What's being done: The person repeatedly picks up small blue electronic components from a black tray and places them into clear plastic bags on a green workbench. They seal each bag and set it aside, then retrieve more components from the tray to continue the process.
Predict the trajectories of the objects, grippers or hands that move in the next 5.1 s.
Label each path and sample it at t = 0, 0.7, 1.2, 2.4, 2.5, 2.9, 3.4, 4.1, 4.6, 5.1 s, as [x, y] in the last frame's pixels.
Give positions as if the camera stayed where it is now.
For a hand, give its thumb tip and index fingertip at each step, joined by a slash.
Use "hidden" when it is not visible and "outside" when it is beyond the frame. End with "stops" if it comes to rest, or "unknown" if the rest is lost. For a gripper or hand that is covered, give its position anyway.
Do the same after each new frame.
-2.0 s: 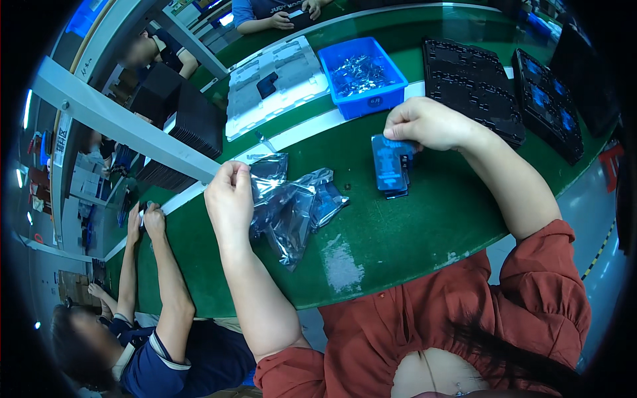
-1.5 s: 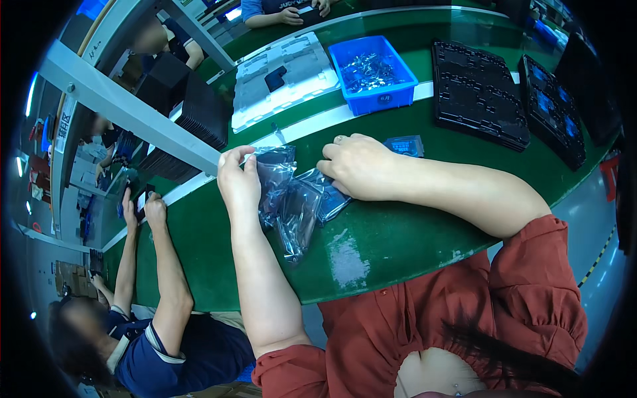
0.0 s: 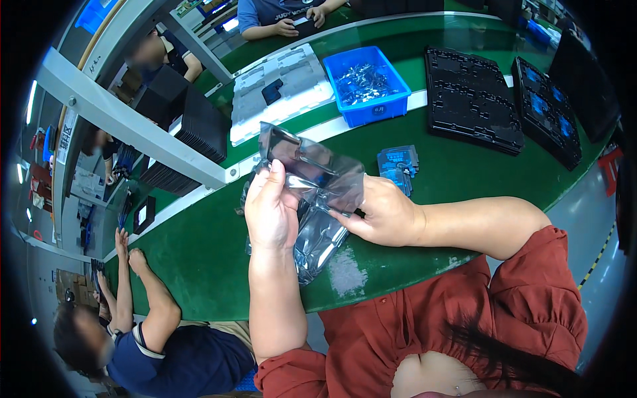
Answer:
silvery anti-static bag: [312, 172] [344, 232] [351, 242] [318, 217] [322, 218] [332, 222] [312, 234] [310, 239] [308, 253] [271, 236]
bunch of empty silvery bags: [247, 196] [247, 196] [247, 196] [247, 196] [247, 196] [247, 196] [247, 196] [247, 196] [282, 195] [254, 194]
blue and black flat component: [314, 169] [350, 235] [355, 239] [322, 204] [323, 204] [335, 209] [395, 163] stops
left hand: [271, 162]/[293, 151] [334, 180]/[332, 179] [353, 200]/[350, 203] [289, 168]/[296, 171] [293, 166]/[297, 169] [321, 176]/[319, 176] [275, 169]/[282, 173] [315, 247]/[275, 201] [298, 250]/[290, 237] [261, 228]/[260, 214]
right hand: [338, 218]/[329, 202] [345, 200]/[336, 165] [360, 210]/[367, 196] [348, 76]/[347, 61] [341, 139]/[335, 128] [347, 200]/[344, 190] [388, 137]/[392, 143] [379, 198]/[374, 186] [380, 239]/[370, 230] [382, 251]/[378, 242]

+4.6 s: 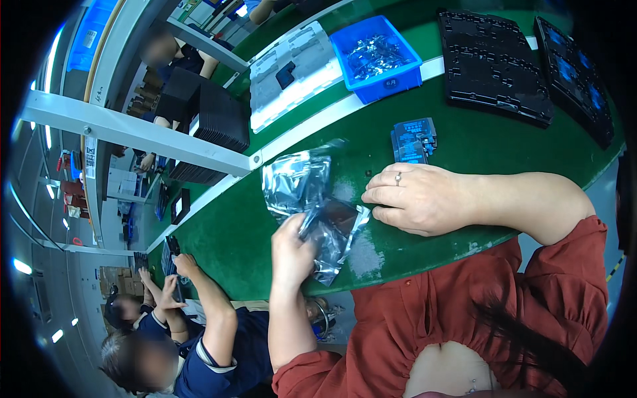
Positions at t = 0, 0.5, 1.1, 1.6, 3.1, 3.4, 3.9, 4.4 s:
silvery anti-static bag: [331, 234] [294, 219] [233, 298] outside hidden hidden hidden hidden
bunch of empty silvery bags: [297, 182] [272, 183] [184, 270] outside hidden hidden hidden hidden
blue and black flat component: [413, 139] [413, 139] [413, 139] [413, 139] [409, 158] [438, 104] [506, 62] [508, 32]
left hand: [320, 232]/[313, 219] [285, 212]/[282, 199] [218, 289]/[219, 274] outside [353, 144]/[356, 139] [350, 147]/[354, 141] [347, 148]/[351, 144] [345, 151]/[349, 146]
right hand: [396, 223]/[387, 213] [400, 233]/[396, 224] [409, 258]/[407, 251] [425, 284]/[416, 278] [421, 173]/[395, 124] [450, 131]/[415, 71] [511, 91]/[486, 38] [515, 55]/[491, 14]

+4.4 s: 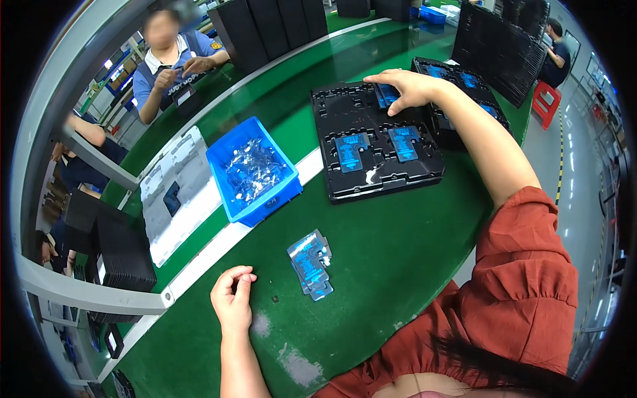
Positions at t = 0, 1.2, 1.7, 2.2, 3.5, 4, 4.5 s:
black plastic tray: [375, 134] [375, 134] [375, 134] [371, 128] [376, 115] [457, 82] [461, 93]
blue and black flat component: [386, 95] [381, 101] [381, 101] [381, 101] [381, 92] [466, 60] [469, 76]
blue and black flat component: [385, 94] [334, 107] [334, 107] [334, 107] [336, 103] [428, 62] [437, 69]
blue and black flat component: [350, 151] [350, 151] [350, 151] [350, 151] [352, 141] [442, 93] [451, 99]
blue and black flat component: [404, 142] [404, 142] [404, 142] [404, 142] [405, 124] [483, 93] [488, 108]
right hand: [394, 113]/[366, 78] [327, 276]/[297, 239] [365, 199]/[347, 161] [419, 143]/[427, 127] [429, 117]/[424, 106] [501, 99]/[498, 88] [506, 117]/[501, 104]

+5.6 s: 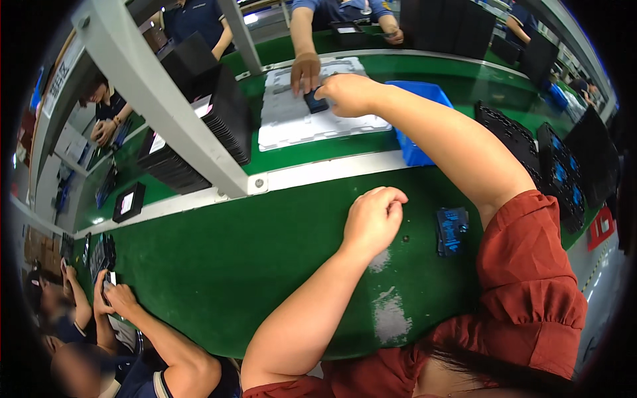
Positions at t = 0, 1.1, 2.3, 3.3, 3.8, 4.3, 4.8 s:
black plastic tray: [510, 137] [510, 137] [510, 137] [510, 137] [510, 137] [510, 137] [512, 161]
blue and black flat component: [317, 100] [313, 118] [452, 235] [535, 150] [498, 122] stops
left hand: [395, 204]/[400, 199] [396, 201]/[401, 198] [376, 201]/[380, 198] [366, 205]/[372, 201] [368, 206]/[372, 203] [367, 204]/[373, 200] [364, 201]/[369, 196]
right hand: [339, 107]/[322, 100] [321, 135]/[311, 108] [448, 250]/[443, 204] [527, 168]/[529, 132] [494, 136]/[491, 105] [526, 199]/[528, 181] [531, 193]/[538, 186]

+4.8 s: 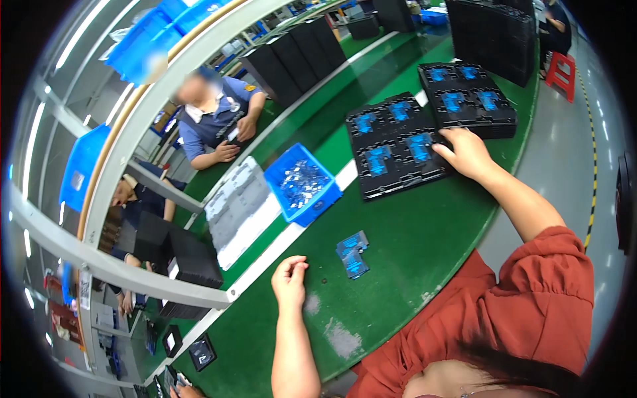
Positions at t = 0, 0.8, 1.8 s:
black plastic tray: [396, 142] [402, 114] [473, 87]
blue and black flat component: [365, 122] [371, 102] [448, 68]
blue and black flat component: [377, 159] [388, 124] [462, 94]
blue and black flat component: [419, 146] [424, 101] [498, 94]
blue and black flat component: [401, 110] [400, 86] [479, 68]
left hand: [300, 263]/[303, 258] [310, 250]/[312, 244] [299, 263]/[301, 257]
right hand: [437, 149]/[444, 134] [448, 95]/[443, 93] [517, 97]/[513, 87]

